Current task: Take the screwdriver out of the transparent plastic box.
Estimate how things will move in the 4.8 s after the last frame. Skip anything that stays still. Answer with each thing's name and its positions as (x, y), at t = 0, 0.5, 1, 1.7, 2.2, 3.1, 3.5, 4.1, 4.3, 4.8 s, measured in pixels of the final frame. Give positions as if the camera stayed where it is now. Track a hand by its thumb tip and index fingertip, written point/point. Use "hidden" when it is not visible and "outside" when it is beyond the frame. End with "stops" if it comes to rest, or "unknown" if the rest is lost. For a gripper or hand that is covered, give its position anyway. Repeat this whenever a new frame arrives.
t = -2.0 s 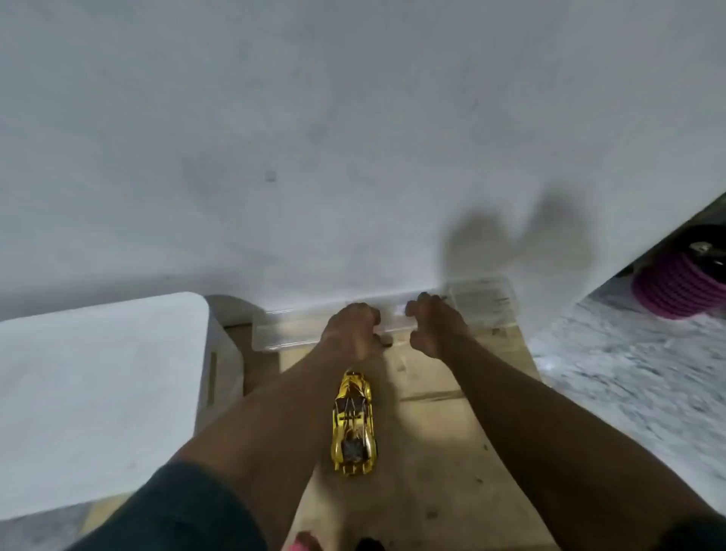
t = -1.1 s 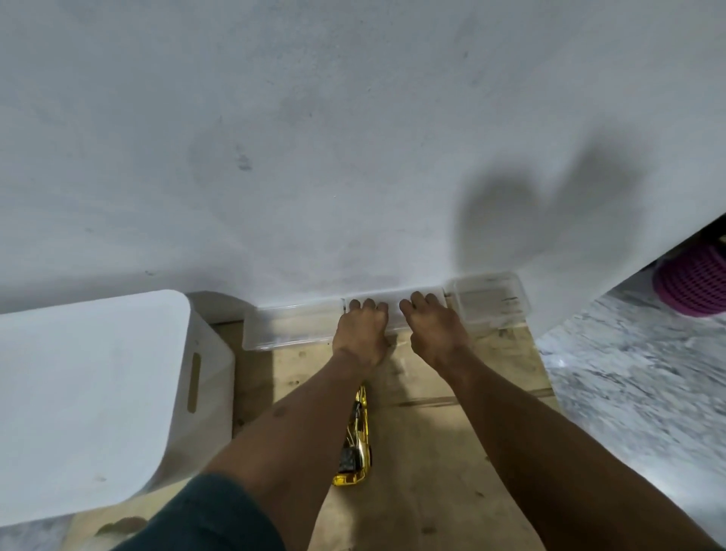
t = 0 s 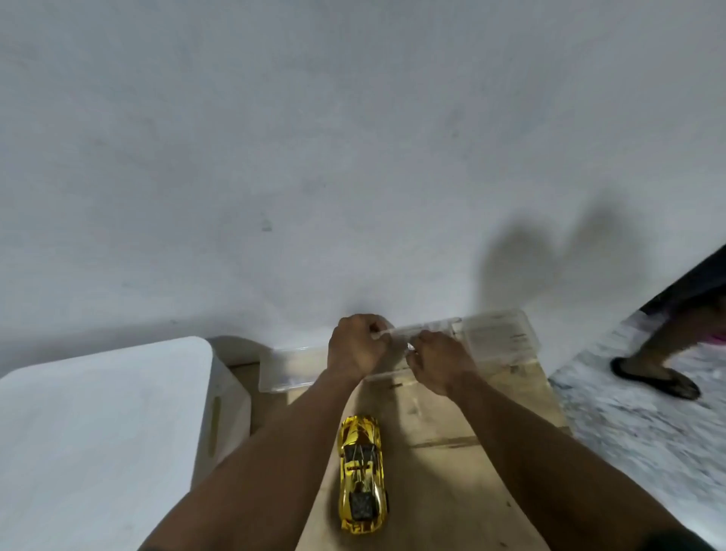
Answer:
blue and white batteries: hidden hidden hidden hidden hidden hidden (421, 371) (423, 358) (424, 360) (425, 423)
long clear plastic box lid: (411, 329) (410, 327) (407, 331) (408, 331) (407, 333) (408, 333) (402, 336) (401, 351) stops
left hand: (384, 337)/(390, 339) (389, 331)/(389, 332) (387, 332)/(389, 332) (391, 335)/(389, 343) (389, 339)/(388, 342) (385, 339)/(381, 338) (383, 345)/(379, 343) (392, 374)/(387, 357) (392, 377)/(384, 360) (395, 386)/(384, 366)
right hand: (408, 349)/(414, 350) (406, 353)/(417, 356) (396, 360)/(403, 355) (395, 358)/(395, 355) (394, 363)/(404, 366) (402, 344)/(427, 358) (399, 383)/(434, 374) (441, 375)/(435, 364) (440, 372)/(433, 363) (413, 422)/(432, 417)

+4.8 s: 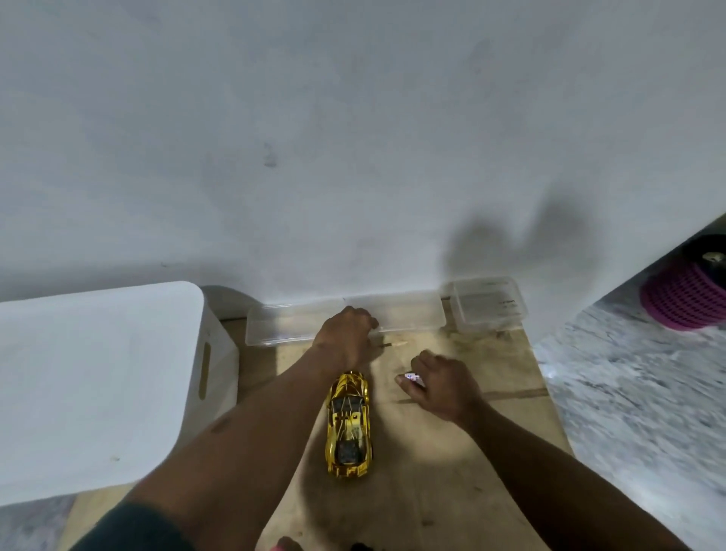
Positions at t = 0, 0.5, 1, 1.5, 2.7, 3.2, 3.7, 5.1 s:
clear-handled screwdriver: hidden hidden hidden hidden (278, 340) (274, 341) (278, 338) (364, 340)
blue and white batteries: (413, 378) (412, 382) (426, 380) (440, 377) stops
long clear plastic box lid: (295, 322) (295, 322) (306, 320) (296, 322) (291, 298) (291, 295) (293, 300) (288, 338)
left hand: (386, 343)/(375, 324) (377, 343)/(372, 326) (299, 330)/(300, 312) (269, 346)/(281, 308) (264, 299)/(272, 285) (262, 292)/(269, 283) (264, 298)/(273, 284) (375, 424)/(332, 384)
right hand: (400, 378)/(419, 375) (401, 384)/(417, 373) (336, 338)/(334, 329) (319, 341)/(313, 318) (305, 342)/(299, 333) (284, 326)/(285, 330) (292, 340)/(287, 333) (368, 349)/(362, 331)

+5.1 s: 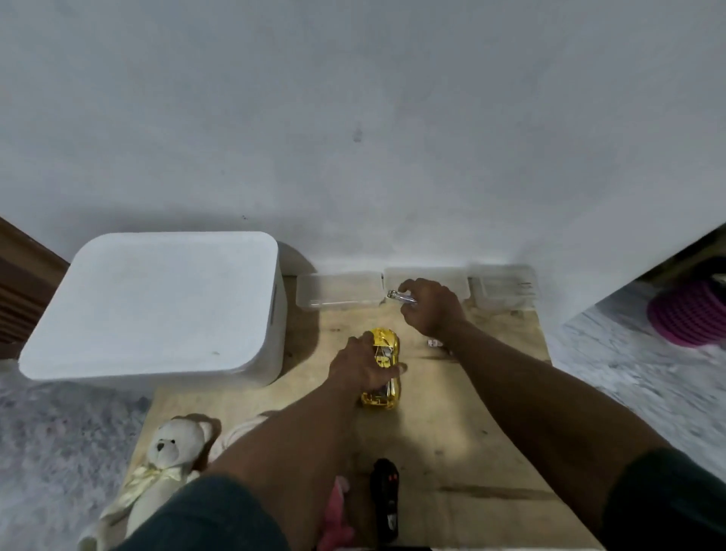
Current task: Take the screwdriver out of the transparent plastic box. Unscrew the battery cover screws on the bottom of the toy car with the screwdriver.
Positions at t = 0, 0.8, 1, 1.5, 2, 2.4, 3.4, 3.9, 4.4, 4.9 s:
gold toy car: (382, 368) (360, 380) (336, 396) (293, 394) (273, 411) (258, 415) (251, 407) (246, 410) (247, 413) (242, 415)
clear-handled screwdriver: (403, 298) (391, 311) (366, 339) (286, 338) (264, 354) (243, 363) (205, 357) (199, 359) (195, 362) (189, 368)
left hand: (405, 367)/(368, 335) (339, 395)/(350, 348) (320, 382)/(345, 369) (275, 376)/(286, 349) (241, 398)/(282, 362) (248, 397)/(267, 369) (245, 390)/(257, 366) (240, 392)/(251, 368) (240, 397)/(251, 369) (236, 397)/(244, 370)
right hand: (404, 306)/(399, 292) (377, 312)/(383, 299) (347, 330)/(350, 312) (302, 315)/(285, 312) (288, 322)/(279, 313) (263, 337)/(257, 302) (231, 333)/(235, 288) (236, 338)/(233, 288) (238, 332)/(223, 284) (222, 351)/(204, 310)

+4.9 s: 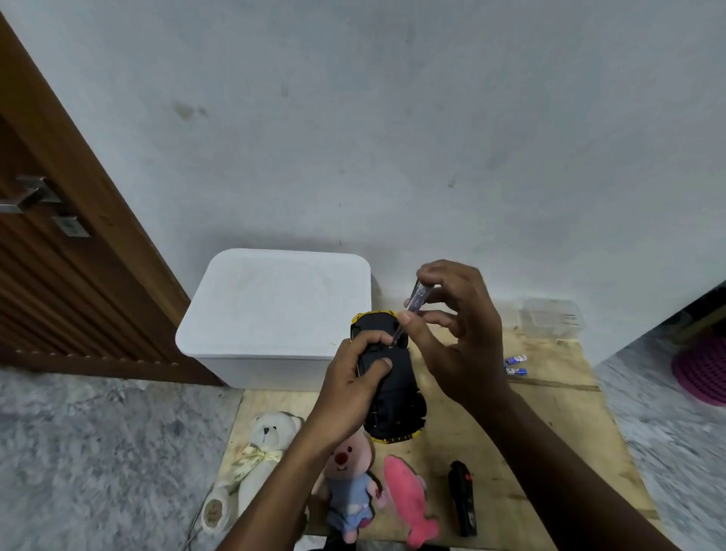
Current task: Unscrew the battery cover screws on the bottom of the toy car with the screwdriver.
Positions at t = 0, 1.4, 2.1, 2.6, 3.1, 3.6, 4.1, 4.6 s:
clear-handled screwdriver: (410, 310) (410, 304) (406, 306) (410, 304) (405, 301) (401, 301) stops
left hand: (388, 360)/(397, 339) (383, 358)/(389, 337) (381, 355)/(387, 336) (382, 354)/(378, 343) stops
right hand: (407, 312)/(419, 274) (404, 305)/(417, 256) (399, 308)/(413, 260) (409, 304)/(418, 261) (406, 299)/(418, 254) (391, 301)/(403, 257) (399, 299)/(410, 248) (407, 297)/(409, 246)

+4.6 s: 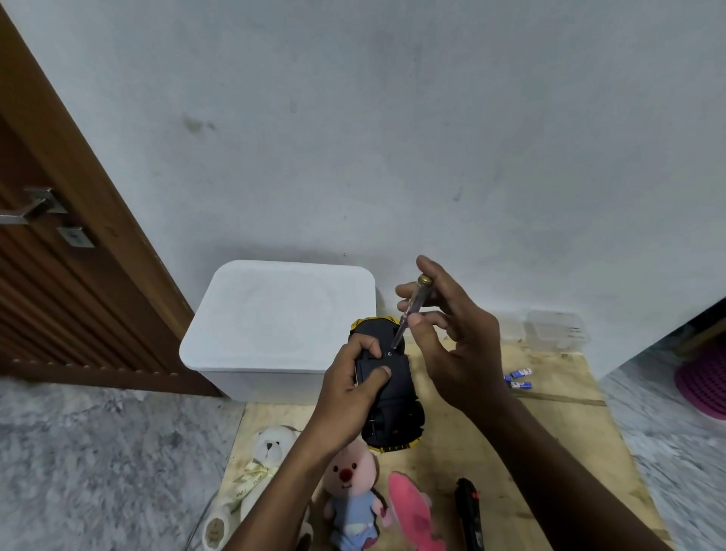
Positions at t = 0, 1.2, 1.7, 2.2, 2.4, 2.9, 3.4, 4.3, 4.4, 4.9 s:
clear-handled screwdriver: (411, 312) (411, 321) (414, 318) (408, 316) (412, 317) (405, 316) (403, 315) (400, 321) (402, 317) (397, 323)
right hand: (416, 314)/(420, 263) (405, 323)/(419, 276) (408, 315)/(421, 266) (412, 318)/(414, 264) (400, 316)/(414, 271) (406, 315)/(411, 262) (407, 316)/(412, 264) (393, 318)/(403, 274) (399, 315)/(408, 268) (400, 320)/(404, 266)

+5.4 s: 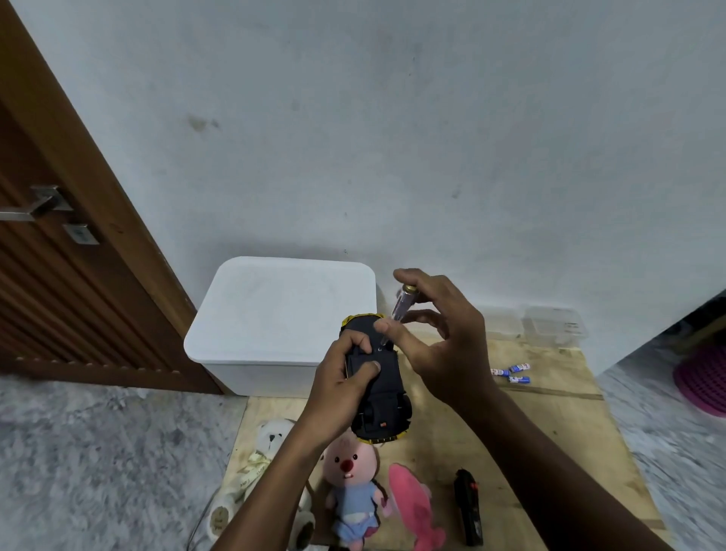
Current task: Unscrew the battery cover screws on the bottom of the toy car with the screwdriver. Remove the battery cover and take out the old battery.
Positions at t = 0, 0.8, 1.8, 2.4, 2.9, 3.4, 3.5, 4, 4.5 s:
gold toy car: (375, 378) (378, 378) (379, 375) (378, 374) (386, 372) (408, 377) (411, 377) (417, 372) (412, 370)
clear-handled screwdriver: (396, 315) (396, 304) (403, 297) (408, 293) (472, 290) (510, 435) (511, 435) (519, 431) (519, 431)
left hand: (375, 362)/(371, 353) (377, 362)/(372, 353) (380, 361)/(374, 352) (381, 360)/(376, 351) (386, 357)/(381, 351) (410, 362)/(402, 354) (405, 361)/(404, 353) (412, 360)/(405, 331) (391, 355)/(402, 327)
right hand: (387, 317)/(398, 271) (393, 311)/(397, 261) (393, 311)/(403, 260) (406, 307)/(411, 257) (470, 283)/(503, 243) (491, 416)/(487, 405) (491, 416)/(488, 408) (470, 361)/(471, 350) (414, 347)/(419, 345)

